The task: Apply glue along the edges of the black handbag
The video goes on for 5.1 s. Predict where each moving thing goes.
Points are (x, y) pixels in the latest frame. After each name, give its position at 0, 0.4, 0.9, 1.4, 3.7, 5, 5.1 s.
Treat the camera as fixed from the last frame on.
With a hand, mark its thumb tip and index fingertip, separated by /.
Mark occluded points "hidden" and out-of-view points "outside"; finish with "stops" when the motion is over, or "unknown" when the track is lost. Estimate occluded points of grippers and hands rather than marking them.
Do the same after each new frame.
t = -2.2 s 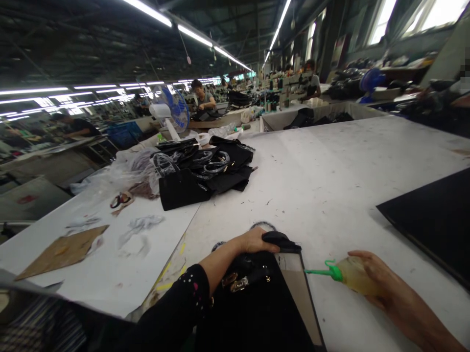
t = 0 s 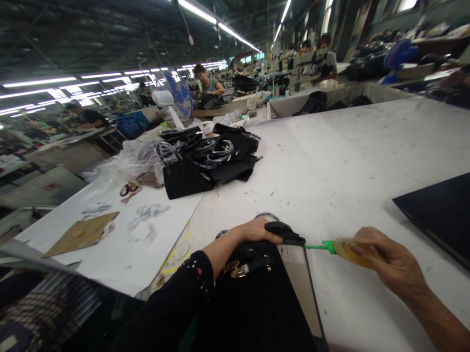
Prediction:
glue bottle with green nozzle: (352, 251) (346, 248) (353, 250) (342, 250) (345, 253) (348, 255) (351, 260)
right hand: (348, 242)/(347, 249) (349, 242)/(345, 248) (351, 243)/(346, 248) (344, 248)/(334, 249) (351, 258)/(339, 253) (353, 259)/(341, 253) (353, 262)/(342, 261)

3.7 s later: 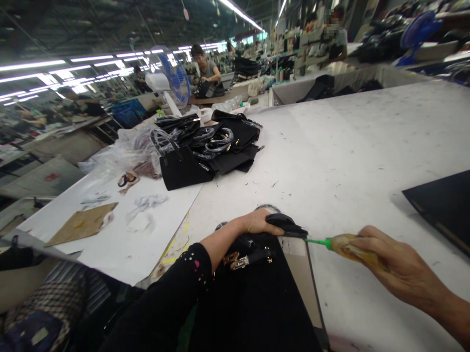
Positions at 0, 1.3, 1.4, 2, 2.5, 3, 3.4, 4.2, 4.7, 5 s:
glue bottle with green nozzle: (351, 248) (355, 251) (358, 256) (365, 280) (365, 278) (372, 291) (378, 302) (381, 311) (378, 306) (387, 329)
right hand: (358, 254)/(345, 249) (360, 255)/(347, 249) (360, 258)/(348, 257) (361, 278)/(355, 286) (369, 285)/(357, 282) (380, 301)/(367, 296) (382, 305)/(374, 309) (387, 315)/(378, 320) (391, 319)/(381, 326) (394, 331)/(388, 344)

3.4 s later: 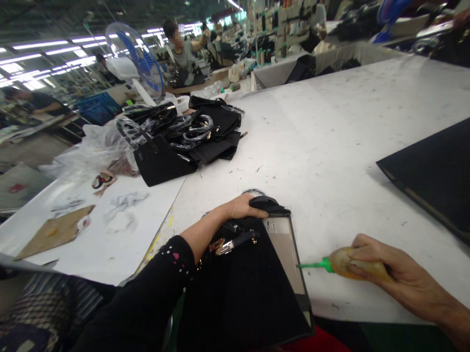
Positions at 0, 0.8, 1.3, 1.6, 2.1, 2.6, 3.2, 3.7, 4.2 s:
glue bottle with green nozzle: (351, 264) (354, 271) (350, 267) (358, 286) (358, 280) (364, 290) (367, 286) (362, 281) (363, 287)
right hand: (354, 265)/(348, 270) (359, 273)/(351, 279) (361, 276)/(354, 284) (363, 286)/(360, 298) (359, 277)/(358, 286) (358, 280)/(359, 288) (356, 273)/(355, 279) (351, 272)/(353, 284) (351, 275)/(358, 288)

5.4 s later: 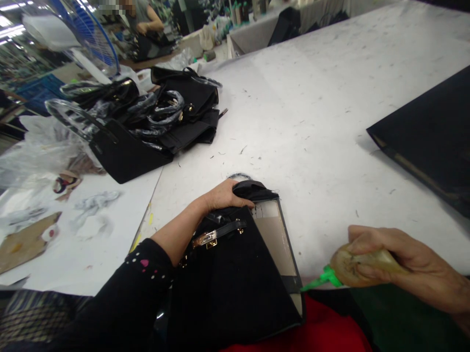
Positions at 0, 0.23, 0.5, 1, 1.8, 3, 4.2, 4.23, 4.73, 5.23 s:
glue bottle with green nozzle: (358, 266) (359, 258) (359, 259) (352, 246) (340, 226) (338, 247) (338, 245) (338, 242) (340, 238) (340, 252)
black handbag with beige side panel: (236, 265) (237, 265) (238, 266) (236, 265) (215, 266) (217, 283) (220, 287) (219, 289) (223, 283) (224, 290)
left hand: (255, 208)/(260, 192) (255, 208)/(261, 191) (255, 208)/(261, 192) (255, 208)/(260, 193) (215, 235)/(218, 224) (227, 255)/(233, 262) (228, 271)/(232, 274) (227, 274)/(231, 278) (229, 289)/(219, 298) (223, 293)/(226, 297)

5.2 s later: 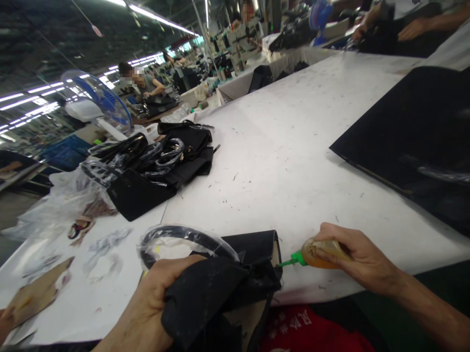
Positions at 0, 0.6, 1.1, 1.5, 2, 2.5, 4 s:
glue bottle with green nozzle: (322, 253) (323, 256) (318, 253) (321, 256) (322, 267) (321, 258) (324, 264)
left hand: (217, 288)/(221, 295) (224, 300)/(216, 310) (215, 310)/(217, 313) (215, 310)/(222, 311) (218, 298)/(216, 313) (214, 307)/(213, 317) (220, 299)/(211, 322)
right hand: (315, 245)/(315, 252) (315, 250)/(315, 259) (313, 248)/(313, 259) (318, 251)/(315, 258) (320, 258)/(320, 271) (313, 249)/(318, 259) (320, 255)/(321, 259)

